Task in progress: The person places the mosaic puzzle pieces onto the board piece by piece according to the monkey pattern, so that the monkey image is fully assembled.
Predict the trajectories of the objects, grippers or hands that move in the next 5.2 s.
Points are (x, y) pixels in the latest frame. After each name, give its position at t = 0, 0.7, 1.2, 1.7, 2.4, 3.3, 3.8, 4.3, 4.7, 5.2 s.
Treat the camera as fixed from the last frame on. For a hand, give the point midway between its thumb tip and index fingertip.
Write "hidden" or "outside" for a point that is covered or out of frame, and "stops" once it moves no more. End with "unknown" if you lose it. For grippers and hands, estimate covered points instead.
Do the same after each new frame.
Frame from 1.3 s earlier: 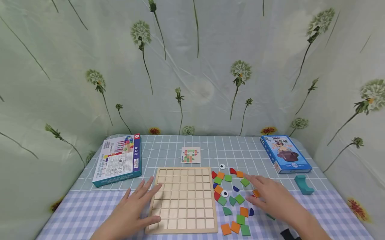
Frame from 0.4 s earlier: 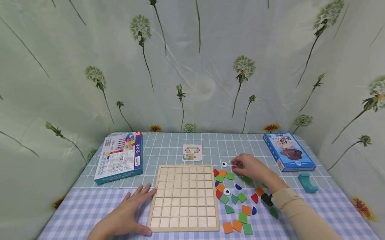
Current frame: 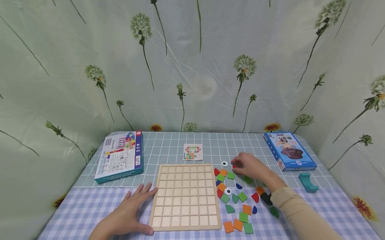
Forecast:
red quarter-circle tile: (235, 167) (235, 166) (232, 164) (211, 168) (200, 173) stops
right hand: (230, 170) (232, 170) (228, 167) (208, 172) (196, 178) (196, 178) (197, 178) (207, 170) (221, 172) (227, 177)

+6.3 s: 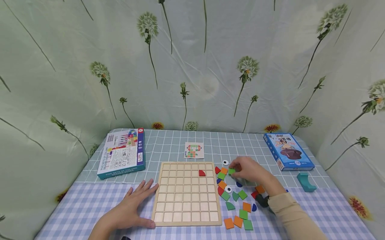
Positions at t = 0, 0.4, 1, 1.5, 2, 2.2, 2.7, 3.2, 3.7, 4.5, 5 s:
light green square tile: (232, 171) (224, 167) (203, 167) (195, 172) stops
right hand: (228, 174) (221, 170) (200, 170) (192, 175) (192, 175) (192, 176) (192, 176) (193, 173) (208, 169) (220, 179) (220, 179)

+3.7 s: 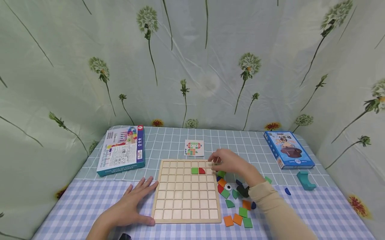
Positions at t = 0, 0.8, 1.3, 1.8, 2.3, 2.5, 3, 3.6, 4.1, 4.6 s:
light green square tile: (221, 174) (221, 174) (221, 174) (221, 174) (229, 175) (229, 175) (230, 174) (231, 175) (222, 168) (200, 166)
right hand: (208, 167) (220, 177) (220, 177) (219, 176) (227, 177) (228, 178) (227, 178) (229, 179) (220, 170) (198, 169)

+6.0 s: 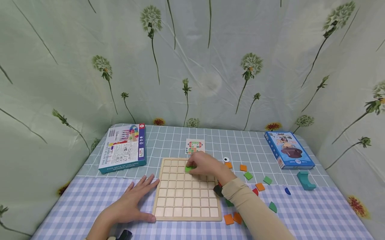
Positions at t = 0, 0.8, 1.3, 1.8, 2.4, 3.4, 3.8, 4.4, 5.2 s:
light green square tile: (248, 175) (248, 175) (248, 175) (248, 175) (248, 175) (248, 175) (248, 175) (249, 174) (237, 169)
right hand: (186, 172) (188, 170) (217, 169) (239, 172) (245, 178) (246, 178) (246, 179) (247, 177) (235, 172)

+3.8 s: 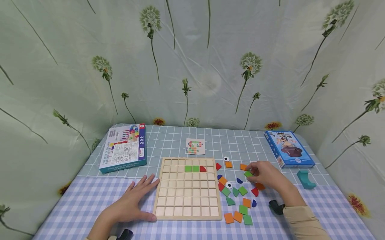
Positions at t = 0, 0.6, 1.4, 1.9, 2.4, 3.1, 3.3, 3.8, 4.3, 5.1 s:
light green square tile: (248, 174) (249, 173) (237, 168) (219, 164) (197, 167) (182, 168) stops
right hand: (246, 178) (247, 177) (235, 171) (217, 166) (195, 168) (179, 169) stops

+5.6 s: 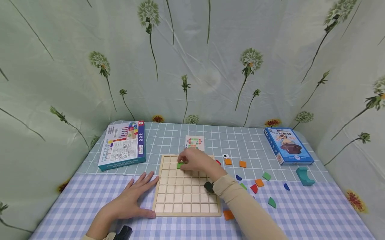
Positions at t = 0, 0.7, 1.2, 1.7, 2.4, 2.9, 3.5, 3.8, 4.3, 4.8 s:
red quarter-circle tile: (218, 162) (218, 162) (218, 162) (217, 164) (218, 163) (219, 163) (218, 163) (218, 160) (210, 157) (189, 158)
right hand: (177, 166) (206, 159) (216, 163) (216, 164) (218, 165) (217, 164) (217, 164) (218, 162) (208, 160) (189, 159)

